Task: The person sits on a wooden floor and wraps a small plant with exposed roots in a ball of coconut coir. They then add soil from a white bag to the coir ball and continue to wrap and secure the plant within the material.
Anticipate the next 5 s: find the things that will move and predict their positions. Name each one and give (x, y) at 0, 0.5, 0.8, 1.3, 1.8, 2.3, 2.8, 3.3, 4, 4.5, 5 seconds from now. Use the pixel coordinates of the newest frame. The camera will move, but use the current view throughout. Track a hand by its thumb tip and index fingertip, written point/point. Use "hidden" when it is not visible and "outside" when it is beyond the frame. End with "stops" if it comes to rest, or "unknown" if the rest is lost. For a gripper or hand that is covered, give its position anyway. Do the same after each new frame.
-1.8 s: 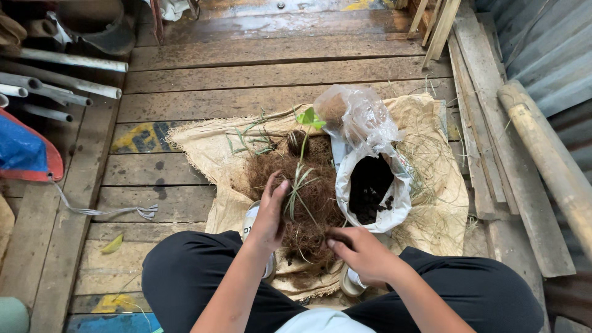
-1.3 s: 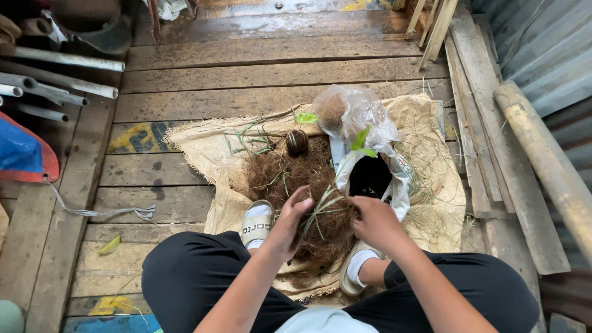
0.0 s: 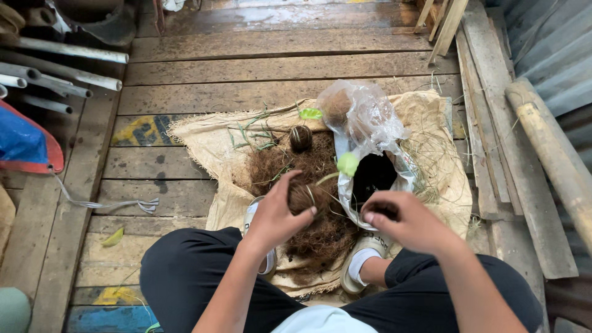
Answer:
twine-wrapped coir ball with leafy plant: (308, 199) (294, 192) (305, 199) (322, 213) (317, 207) (320, 179) (295, 168) (328, 200) (310, 183) (305, 179) (307, 179)
left hand: (313, 213)/(298, 172) (290, 186)/(280, 165) (287, 186)/(290, 170) (295, 198)/(307, 182) (292, 184)/(278, 159) (332, 201)/(298, 159) (284, 178)/(267, 161) (281, 193)/(317, 178) (330, 204)/(290, 164) (282, 183)/(289, 163) (294, 194)/(299, 170)
right hand: (365, 220)/(365, 218) (328, 244)/(323, 233) (339, 229)/(339, 219) (337, 219)/(336, 190) (341, 230)/(334, 194) (328, 203)/(345, 166) (353, 189)/(362, 185) (345, 225)/(344, 170) (332, 187)/(335, 168) (353, 187)/(356, 188) (358, 197)/(361, 198)

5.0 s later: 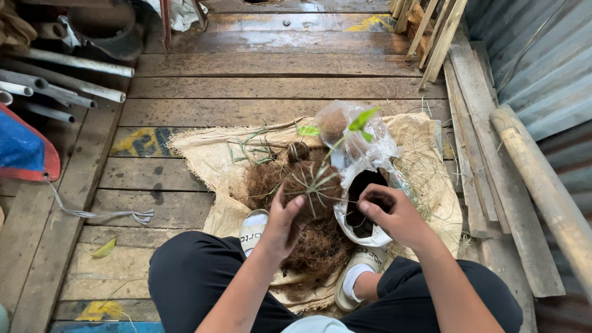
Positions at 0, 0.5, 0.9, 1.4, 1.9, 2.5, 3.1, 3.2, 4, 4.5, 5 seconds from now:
twine-wrapped coir ball with leafy plant: (312, 189) (331, 216) (338, 236) (314, 191) (328, 217) (336, 250) (309, 198) (312, 197) (320, 197) (321, 201) (315, 189)
left hand: (300, 201)/(304, 181) (315, 218)/(324, 196) (342, 254)/(335, 215) (307, 193)/(296, 180) (305, 204)/(318, 199) (337, 251)/(339, 230) (309, 194)/(295, 182) (300, 191)/(295, 185) (288, 195)/(312, 187) (292, 190)/(284, 175) (328, 219)/(300, 174)
right hand: (360, 207)/(363, 208) (355, 221)/(351, 211) (360, 221)/(369, 217) (334, 234)/(327, 234) (338, 245)/(332, 241) (359, 218)/(366, 219) (330, 241)/(326, 245) (315, 243)/(314, 243) (332, 218)/(337, 208) (334, 226)/(334, 213) (334, 211)/(340, 203)

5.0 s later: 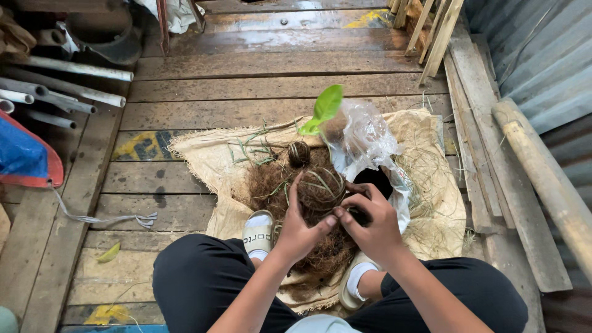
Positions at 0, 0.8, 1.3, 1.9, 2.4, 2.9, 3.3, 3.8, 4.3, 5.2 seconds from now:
twine-wrapped coir ball with leafy plant: (320, 190) (313, 194) (316, 198) (318, 197) (320, 198) (325, 198) (323, 201) (322, 204) (321, 204) (361, 195)
left hand: (333, 219)/(304, 174) (324, 218)/(295, 170) (325, 222)/(300, 173) (332, 222)/(305, 176) (337, 224)/(305, 178) (331, 220)/(313, 178) (323, 217)/(311, 180) (330, 225)/(315, 184) (329, 224)/(313, 185) (342, 226)/(324, 187)
right hand: (339, 211)/(345, 202) (344, 217)/(343, 208) (343, 220)/(343, 209) (341, 221)/(343, 210) (329, 228)/(336, 218) (342, 216)/(344, 214) (353, 213)/(352, 208) (344, 224)/(346, 214) (345, 226)/(346, 216) (365, 204)/(369, 187)

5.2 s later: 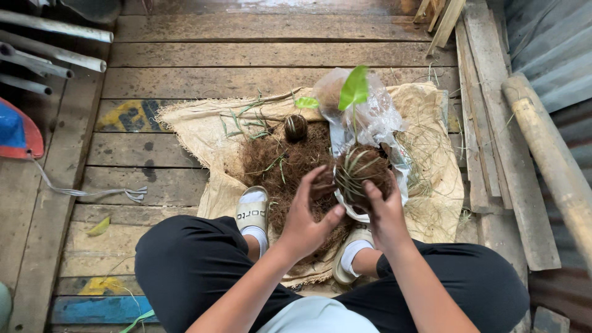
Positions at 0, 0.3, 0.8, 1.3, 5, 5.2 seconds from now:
twine-wrapped coir ball with leafy plant: (363, 175) (333, 195) (276, 170) (263, 116) (298, 114) (298, 114)
left hand: (343, 210)/(323, 166) (340, 206)/(325, 167) (292, 187)/(272, 157) (276, 127)/(254, 108) (270, 127)/(265, 117) (271, 140)/(265, 132)
right hand: (366, 185)/(371, 167) (348, 204)/(347, 182) (325, 215)/(329, 180) (333, 225)/(328, 192) (341, 243)/(337, 237) (339, 241)/(335, 235)

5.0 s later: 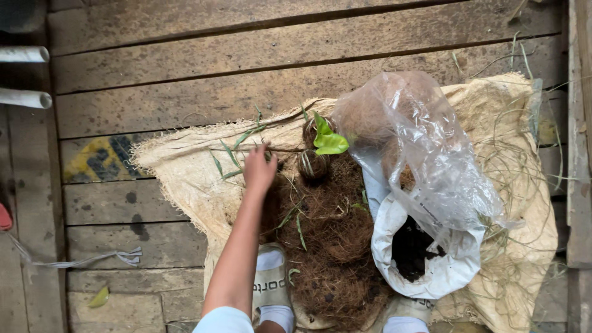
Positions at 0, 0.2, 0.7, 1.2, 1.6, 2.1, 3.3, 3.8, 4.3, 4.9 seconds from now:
short green grass blade: hidden hidden hidden (264, 164) (258, 151) (261, 149) (286, 87) stops
loose tuft of brown coir: (273, 205) (273, 205) (273, 205) (273, 205) (273, 205) (273, 205) (273, 205) (273, 205) (260, 198) (263, 194)
left hand: (277, 158)/(269, 140) (281, 174)/(272, 160) (285, 176)/(279, 160) (275, 165)/(267, 159) (248, 157)/(247, 152) (248, 166)/(245, 146) (265, 174)/(263, 163) (272, 185)/(261, 175) (241, 159)/(237, 159) (239, 161)/(242, 158)
right hand: (382, 324)/(377, 317) (380, 321)/(375, 315) (376, 330)/(372, 317) outside/(378, 313) outside outside outside/(372, 316) outside/(368, 319) outside/(368, 316) outside/(365, 314)

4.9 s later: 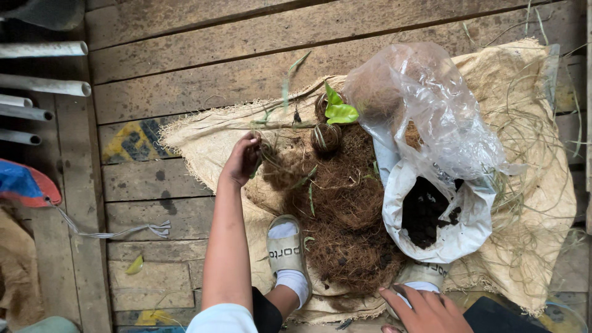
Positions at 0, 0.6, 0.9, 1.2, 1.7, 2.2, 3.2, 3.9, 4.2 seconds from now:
long green grass strand: hidden hidden hidden hidden hidden (265, 132) (263, 146) (267, 146) (265, 150)
loose tuft of brown coir: (278, 168) (272, 164) (279, 183) (273, 186) stops
left hand: (254, 139)/(257, 137) (268, 168)/(248, 157) (275, 185)/(261, 176) (263, 159)/(252, 151) (257, 155)/(254, 149) (248, 148)/(243, 137) (249, 163)/(244, 148) (253, 142)/(259, 144) (248, 131)/(257, 135)
right hand: (386, 328)/(380, 284) (386, 327)/(382, 285) (386, 328)/(381, 285) (385, 327)/(380, 284) (386, 328)/(381, 286) outside/(380, 290) outside/(378, 298) outside/(379, 291) outside/(381, 298)

